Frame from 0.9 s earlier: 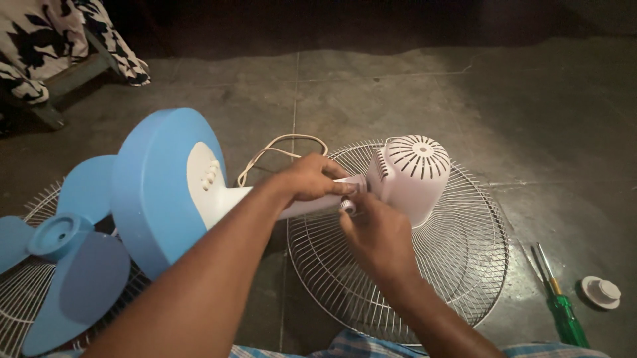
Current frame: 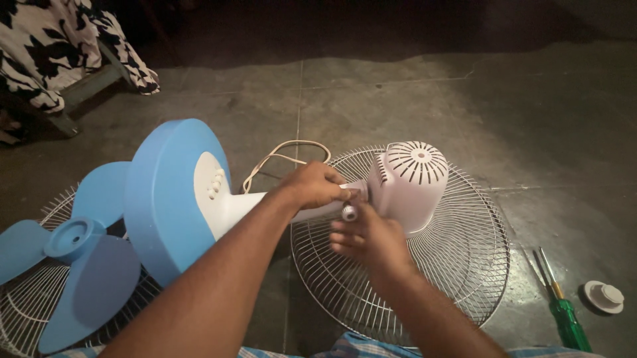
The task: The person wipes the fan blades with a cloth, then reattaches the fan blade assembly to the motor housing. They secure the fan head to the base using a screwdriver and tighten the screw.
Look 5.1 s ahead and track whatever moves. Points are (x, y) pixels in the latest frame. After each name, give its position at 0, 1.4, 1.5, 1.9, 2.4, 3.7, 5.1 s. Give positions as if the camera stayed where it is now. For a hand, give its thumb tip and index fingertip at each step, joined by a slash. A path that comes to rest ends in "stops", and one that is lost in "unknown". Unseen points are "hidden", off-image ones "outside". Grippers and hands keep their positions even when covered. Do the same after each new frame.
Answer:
white plastic knob bolt: (349, 212) (340, 215) (349, 217) (347, 221) hidden (348, 217) (419, 253)
left hand: (354, 197)/(343, 190) (343, 190)/(337, 190) (340, 190)/(336, 189) (340, 190)/(339, 189) (346, 191)/(339, 193) (346, 190)/(338, 192) (342, 228)/(338, 180)
right hand: (358, 200)/(343, 213) (345, 209)/(338, 223) (338, 213)/(342, 225) (351, 207)/(341, 221) (350, 208)/(347, 226) (341, 219)/(357, 231) (402, 260)/(412, 281)

